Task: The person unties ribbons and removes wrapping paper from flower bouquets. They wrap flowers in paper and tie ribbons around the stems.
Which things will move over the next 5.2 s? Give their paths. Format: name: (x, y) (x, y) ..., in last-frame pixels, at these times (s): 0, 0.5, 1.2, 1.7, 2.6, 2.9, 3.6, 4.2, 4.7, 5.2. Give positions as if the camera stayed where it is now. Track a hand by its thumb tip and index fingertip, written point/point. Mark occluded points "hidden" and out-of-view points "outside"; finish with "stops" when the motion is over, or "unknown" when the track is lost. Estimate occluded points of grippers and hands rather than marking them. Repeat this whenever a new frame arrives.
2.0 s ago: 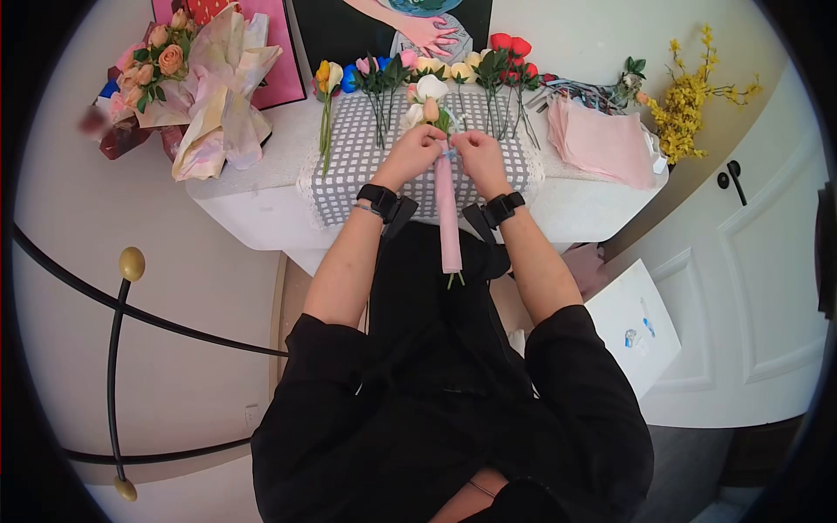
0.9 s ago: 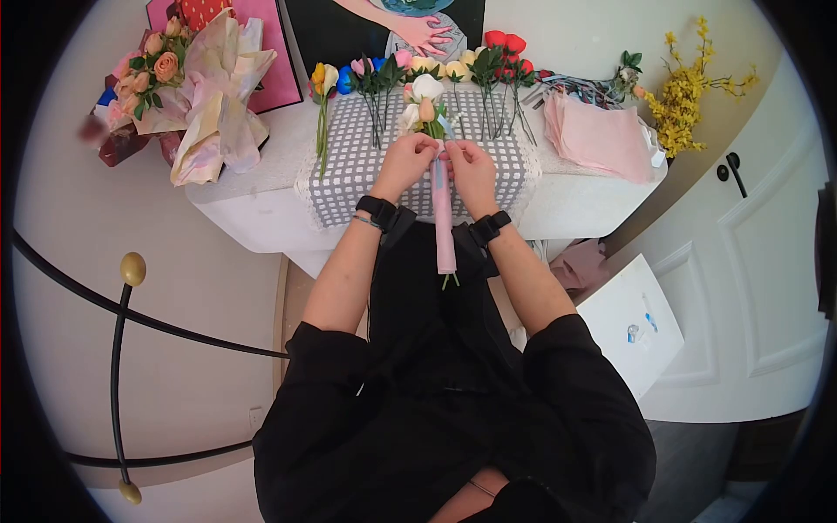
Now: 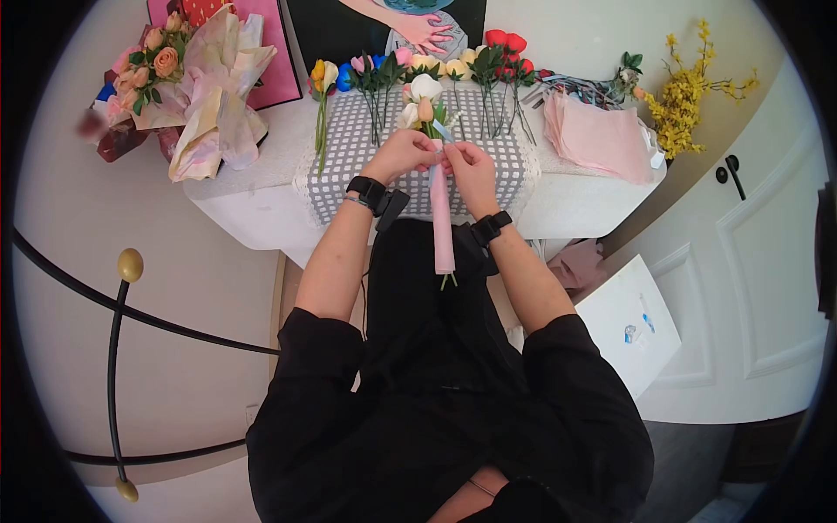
left hand: (441, 156)/(434, 157) (433, 157)/(430, 154) (432, 155)/(431, 155) (436, 155)/(434, 151) (422, 155)/(418, 154) (429, 155)/(424, 154) (422, 152)/(421, 155) (430, 168)/(424, 169) (436, 162)/(428, 164) (422, 170)/(422, 167)
right hand: (449, 147)/(443, 151) (451, 153)/(449, 161) (449, 157)/(447, 162) (447, 150)/(444, 155) (460, 151)/(457, 163) (454, 149)/(452, 157) (443, 161)/(428, 158) (432, 148)/(429, 142) (441, 149)/(445, 150) (448, 151)/(453, 153)

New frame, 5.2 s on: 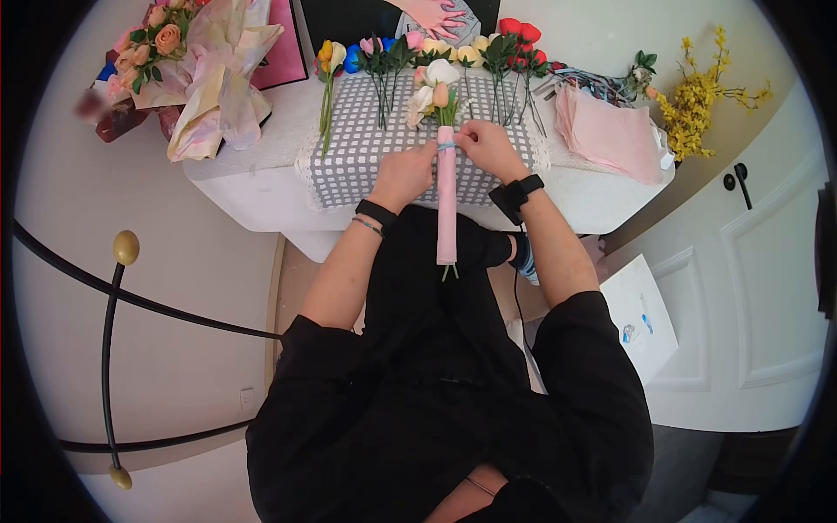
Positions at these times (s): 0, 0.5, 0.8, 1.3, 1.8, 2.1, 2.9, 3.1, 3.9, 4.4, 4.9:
left hand: (430, 156)/(430, 153) (431, 155)/(423, 155) (423, 154)/(418, 154) (437, 154)/(434, 146) (438, 154)/(434, 150) (435, 150)/(432, 148) (421, 151)/(418, 152) (425, 156)/(419, 154) (419, 162)/(420, 152) (431, 160)/(427, 157) (453, 202)/(446, 198)

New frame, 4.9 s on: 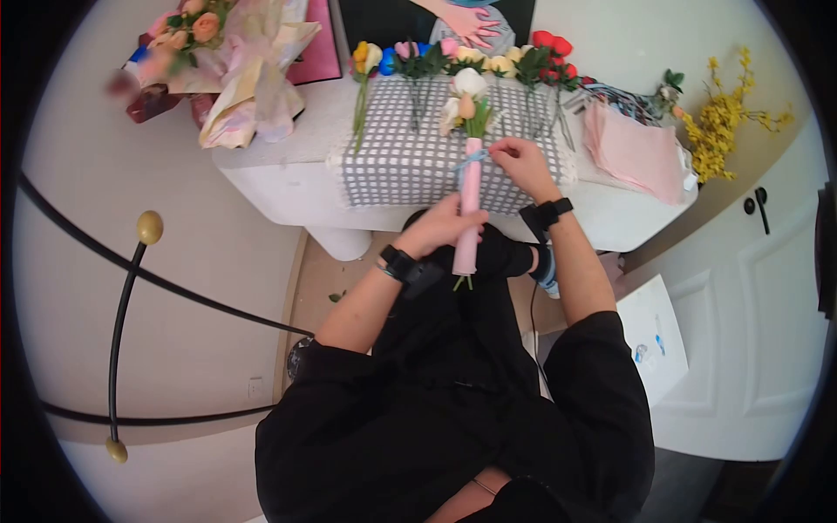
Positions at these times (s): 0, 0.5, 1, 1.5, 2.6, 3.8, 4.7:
white and peach bouquet in pink wrap: (471, 174) (334, 109) (319, 114) (315, 121) stops
light blue ribbon: (473, 157) (338, 86) (321, 108) stops
pale pink wrapping paper sheet: hidden hidden hidden (639, 149) (635, 148) (635, 148) (501, 149)
left hand: (481, 209)/(474, 205) (347, 131)/(333, 133) (321, 132)/(305, 123) (412, 136)/(404, 139) (397, 118)/(385, 122) (365, 106)/(367, 116) (376, 109)/(377, 122)
right hand: (495, 154)/(491, 151) (497, 153)/(493, 151) (496, 154)/(492, 152) (558, 136)/(556, 133) (600, 155)/(609, 153) (611, 145)/(613, 147) (425, 151)/(427, 152)

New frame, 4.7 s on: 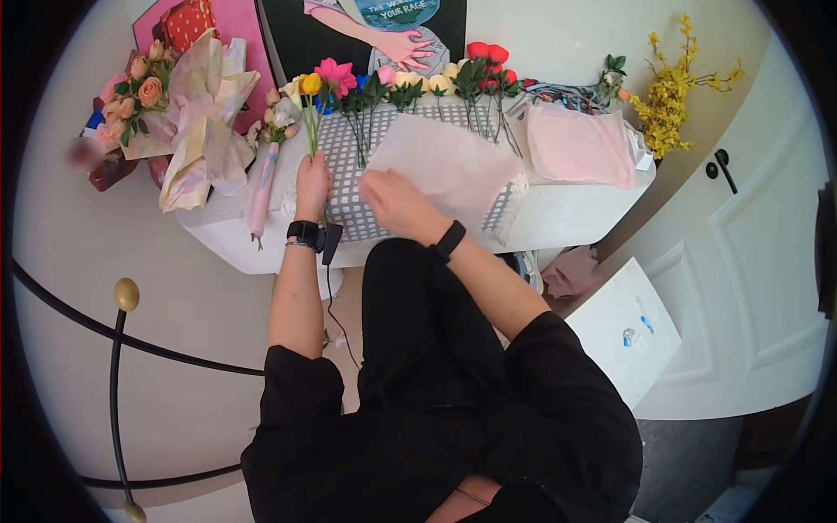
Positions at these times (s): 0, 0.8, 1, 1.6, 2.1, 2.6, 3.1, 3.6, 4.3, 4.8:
yellow, cream and magenta flower bunch: (313, 131) (315, 133) (314, 133) (279, 130) (328, 147) (347, 142) (432, 173) (456, 186) (494, 204) (496, 208)
pale pink wrapping paper sheet: (442, 173) (429, 235) (426, 234) (379, 213) (396, 218) (389, 214) (386, 221) (383, 211) (386, 186) (406, 185)
left hand: (321, 150)/(323, 163) (323, 151)/(326, 163) (322, 152)/(327, 163) (293, 153)/(296, 172) (338, 165)/(340, 179) (356, 170)/(358, 184) (426, 222)/(423, 227) (436, 236)/(429, 246) (448, 253)/(439, 236) (438, 244)/(437, 239)
right hand: (370, 187)/(372, 188) (459, 180)/(466, 170) (451, 178)/(458, 171) (347, 153)/(346, 151) (402, 138)/(404, 134) (444, 173)/(442, 183) (462, 198)/(446, 190) (461, 206)/(443, 195) (469, 196)/(444, 193) (467, 202)/(451, 192)

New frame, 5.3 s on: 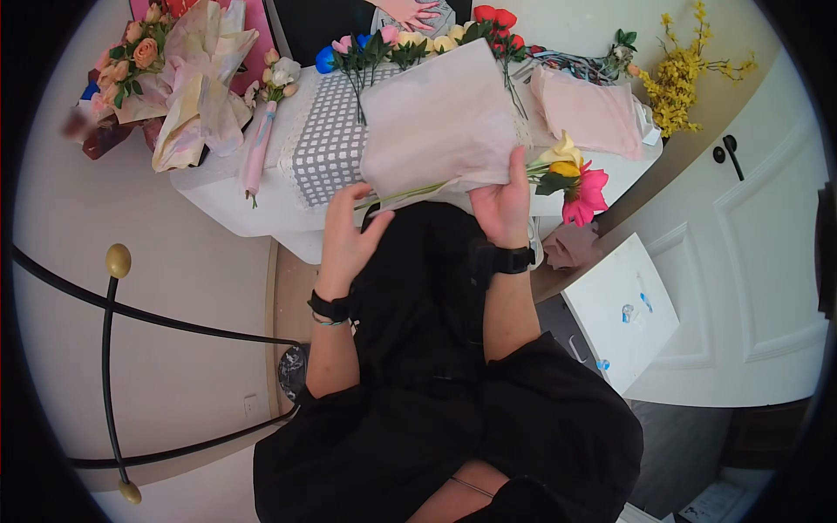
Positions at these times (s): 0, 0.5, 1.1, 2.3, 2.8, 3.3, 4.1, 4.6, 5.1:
yellow, cream and magenta flower bunch: (526, 174) (512, 175) (508, 176) (507, 186) (526, 184) (529, 188) (536, 184) stops
pale pink wrapping paper sheet: (441, 127) (433, 153) (428, 154) (432, 150) (449, 150) (447, 153) (464, 138) (470, 143) (472, 141)
left hand: (390, 214)/(374, 193) (376, 218)/(377, 204) (411, 204)/(418, 190) (437, 188)/(445, 180) (418, 197)/(416, 189) (450, 193)/(462, 179) (446, 192)/(453, 181) (445, 203)/(455, 184) (473, 198)/(488, 178)
right hand: (521, 148)/(488, 128) (519, 150)/(487, 129) (507, 150)/(475, 132) (488, 155)/(461, 142) (524, 154)/(495, 132) (525, 156)/(504, 138) (531, 159)/(507, 135) stops

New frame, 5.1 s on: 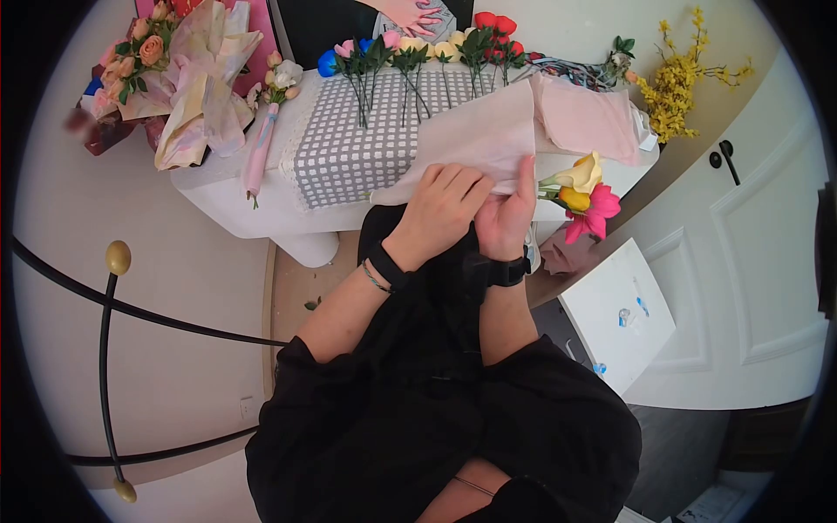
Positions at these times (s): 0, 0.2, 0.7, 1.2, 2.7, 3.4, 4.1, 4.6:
yellow, cream and magenta flower bunch: (540, 190) (542, 194) (560, 195) (557, 192) (540, 191) (537, 197) (543, 188) (548, 186)
pale pink wrapping paper sheet: (472, 145) (475, 152) (496, 164) (485, 166) (456, 141) (464, 147) (476, 153) (483, 155)
left hand: (472, 201)/(488, 181) (470, 204)/(486, 185) (427, 206)/(439, 190) (392, 189)/(391, 176) (463, 205)/(476, 188) (453, 199)/(462, 187) (452, 199)/(450, 189) (445, 197)/(447, 190)
right hand: (533, 159)/(510, 141) (534, 164)/(510, 143) (568, 165)/(535, 142) (566, 163)/(545, 143) (539, 156)/(516, 140) (521, 180)/(497, 146) (532, 165)/(518, 146) (547, 159)/(525, 141)

